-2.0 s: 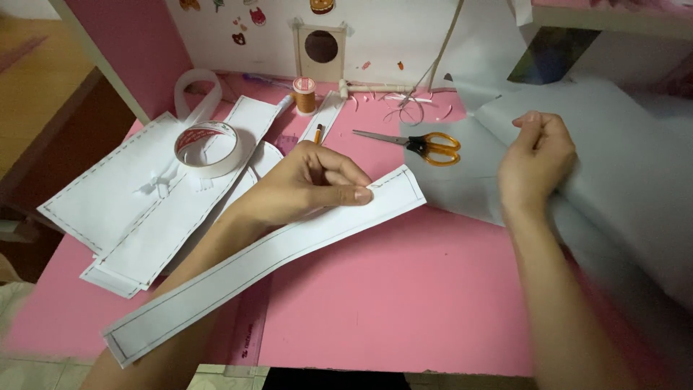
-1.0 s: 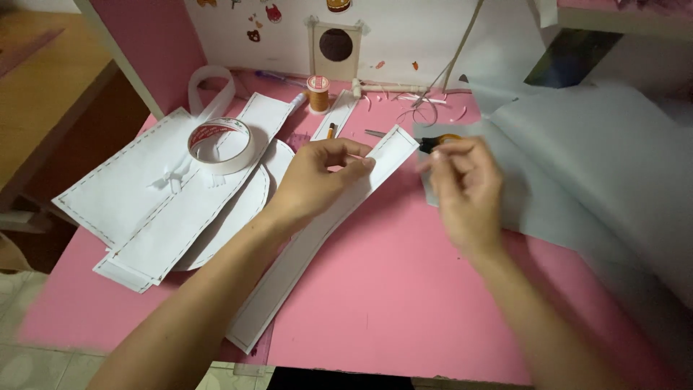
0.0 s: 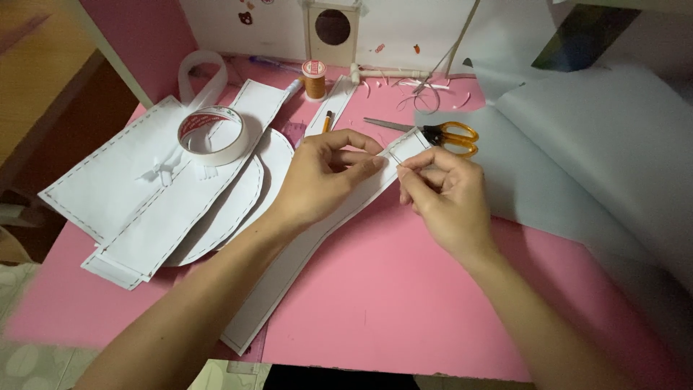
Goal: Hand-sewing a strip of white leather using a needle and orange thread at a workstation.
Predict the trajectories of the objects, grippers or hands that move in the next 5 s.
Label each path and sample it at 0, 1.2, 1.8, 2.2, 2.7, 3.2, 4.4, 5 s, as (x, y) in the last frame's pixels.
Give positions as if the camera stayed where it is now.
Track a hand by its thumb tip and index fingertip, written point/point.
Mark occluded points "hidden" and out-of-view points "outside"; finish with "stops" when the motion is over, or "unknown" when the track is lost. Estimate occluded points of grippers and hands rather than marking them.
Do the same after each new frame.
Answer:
long white leather strip: (314, 236) (282, 282) (282, 248) (288, 264) (287, 268) (289, 269) stops
sewing needle with orange thread: (394, 158) (397, 168) (402, 168) (405, 167) (410, 167) (415, 169) (408, 173) (404, 180)
left hand: (379, 164)/(384, 153) (381, 174)/(390, 169) (336, 136)/(345, 148) (381, 167)/(384, 178) (386, 178)/(388, 176) (395, 183)/(391, 179) (389, 175)/(398, 176) (390, 185)/(395, 180)
right hand: (404, 176)/(396, 172) (402, 173)/(397, 175) (459, 140)/(461, 150) (450, 151)/(463, 149) (413, 171)/(417, 168) (422, 164)/(424, 160) (415, 171)/(418, 162) (410, 176)/(414, 171)

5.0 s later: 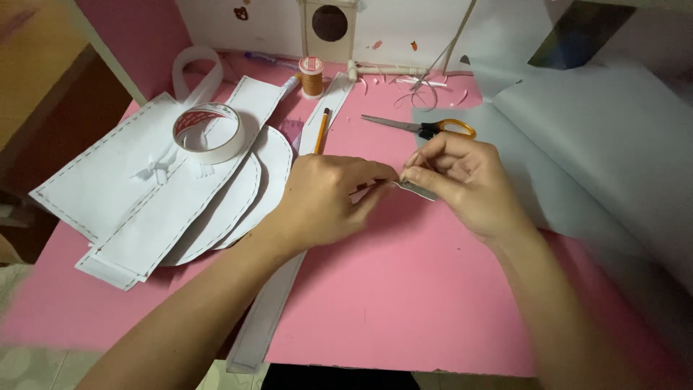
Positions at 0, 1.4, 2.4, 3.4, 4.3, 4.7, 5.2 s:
long white leather strip: (290, 266) (303, 243) (305, 245) (275, 248) (296, 256) (308, 249) (325, 254)
sewing needle with orange thread: (402, 178) (401, 188) (384, 170) hidden hidden hidden hidden
left hand: (388, 184)/(393, 178) (385, 187)/(393, 187) (380, 175)/(370, 190) (349, 140)/(355, 136) (378, 163)/(380, 154) (401, 180)/(406, 178) (403, 184)/(401, 188)
right hand: (407, 174)/(412, 169) (412, 165)/(407, 168) (394, 161)/(393, 169) (434, 141)/(437, 135) (413, 161)/(427, 139) (415, 151)/(414, 157) (422, 142)/(426, 150)

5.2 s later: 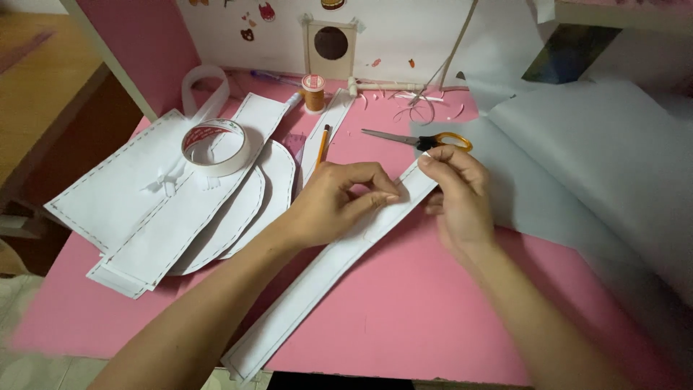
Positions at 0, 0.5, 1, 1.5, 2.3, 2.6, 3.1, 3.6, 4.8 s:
long white leather strip: (328, 263) (309, 244) (308, 256) (308, 257) (306, 264) (309, 281) (321, 264) (301, 256) (293, 239)
sewing needle with orange thread: hidden hidden (388, 174) (392, 170) (391, 180) (392, 179) (387, 158) hidden hidden
left hand: (402, 196)/(400, 200) (371, 182)/(384, 175) (379, 179)/(378, 184) (376, 180)/(377, 166) (372, 182)/(378, 180) (373, 187)/(381, 193) (369, 180)/(377, 184) (391, 206)/(390, 209) (381, 211)/(386, 207)
right hand: (420, 155)/(425, 163) (474, 144)/(489, 130) (398, 185)/(389, 181) (399, 181)/(390, 179) (402, 183)/(392, 184) (403, 188)/(393, 190) (395, 174)/(388, 187) (405, 174)/(398, 178) (567, 124)/(560, 123)

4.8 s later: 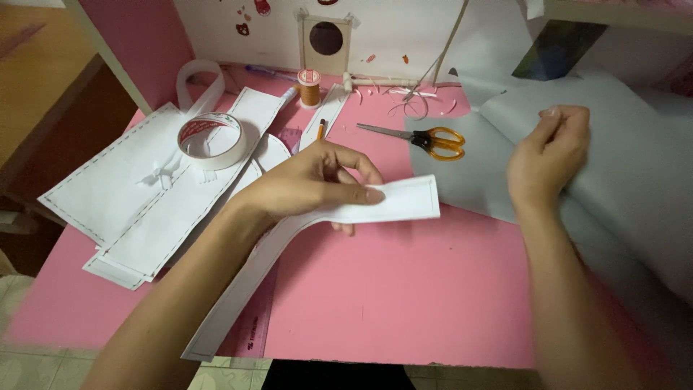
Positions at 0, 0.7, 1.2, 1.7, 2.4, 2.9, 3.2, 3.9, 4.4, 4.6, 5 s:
long white leather strip: (290, 227) (291, 231) (294, 233) (284, 260) (274, 264) (284, 267) (287, 268) (287, 269) (279, 262) stops
sewing needle with orange thread: hidden (384, 161) (382, 165) (384, 177) (393, 173) (402, 169) (407, 166) (406, 168) (400, 178) (395, 184) (388, 197)
left hand: (377, 200)/(382, 196) (366, 164)/(370, 157) (367, 168)/(373, 160) (369, 175)/(374, 168) (342, 147)/(352, 152) (377, 170)/(379, 173) (380, 170)/(380, 173) (384, 171)/(382, 174) (382, 176)/(387, 176) (378, 185)/(390, 183) (379, 198)/(387, 197)
right hand: (555, 117)/(549, 116) (393, 171)/(386, 174) (394, 176)/(388, 179) (399, 185)/(390, 185) (440, 147)/(453, 156) (408, 164)/(413, 163) (412, 164)/(414, 160) (412, 166)/(412, 169) (410, 171)/(401, 169) (404, 178)/(396, 175) (391, 189)/(386, 190)

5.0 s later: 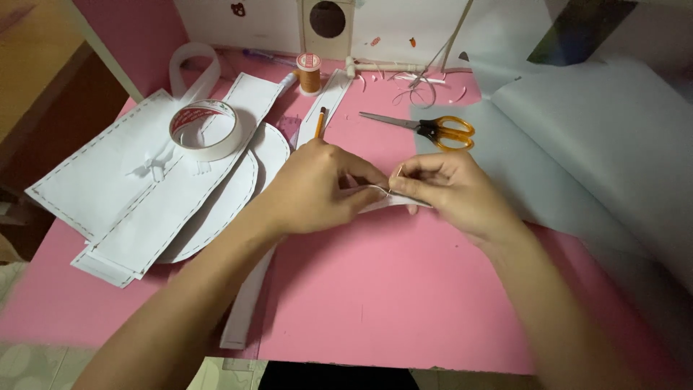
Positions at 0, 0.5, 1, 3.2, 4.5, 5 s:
long white leather strip: (266, 258) (283, 238) (291, 228) (294, 229) (302, 233) (295, 231)
left hand: (379, 194)/(387, 192) (377, 193)/(386, 202) (374, 189)/(381, 197) (356, 151)/(361, 161) (370, 164)/(373, 171) (351, 150)/(354, 148)
right hand: (392, 183)/(387, 184) (396, 170)/(395, 184) (397, 165)/(396, 175) unknown

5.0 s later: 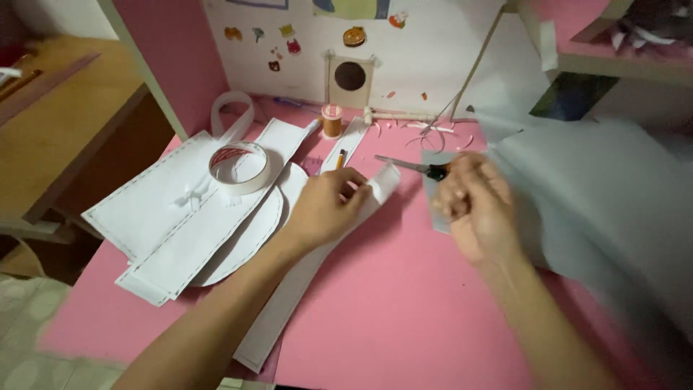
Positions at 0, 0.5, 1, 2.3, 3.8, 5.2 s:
long white leather strip: (312, 260) (292, 238) (295, 252) (296, 266) (287, 301) (310, 241)
left hand: (366, 189)/(368, 187) (320, 150)/(320, 153) (367, 184)/(366, 179) (385, 207)/(383, 199) (380, 211)/(387, 209) (382, 213)/(384, 204)
right hand: (461, 162)/(457, 167) (432, 202)/(427, 200) (462, 173)/(460, 159) (401, 213)/(391, 209) (425, 178)/(429, 179) (546, 151)/(537, 153)

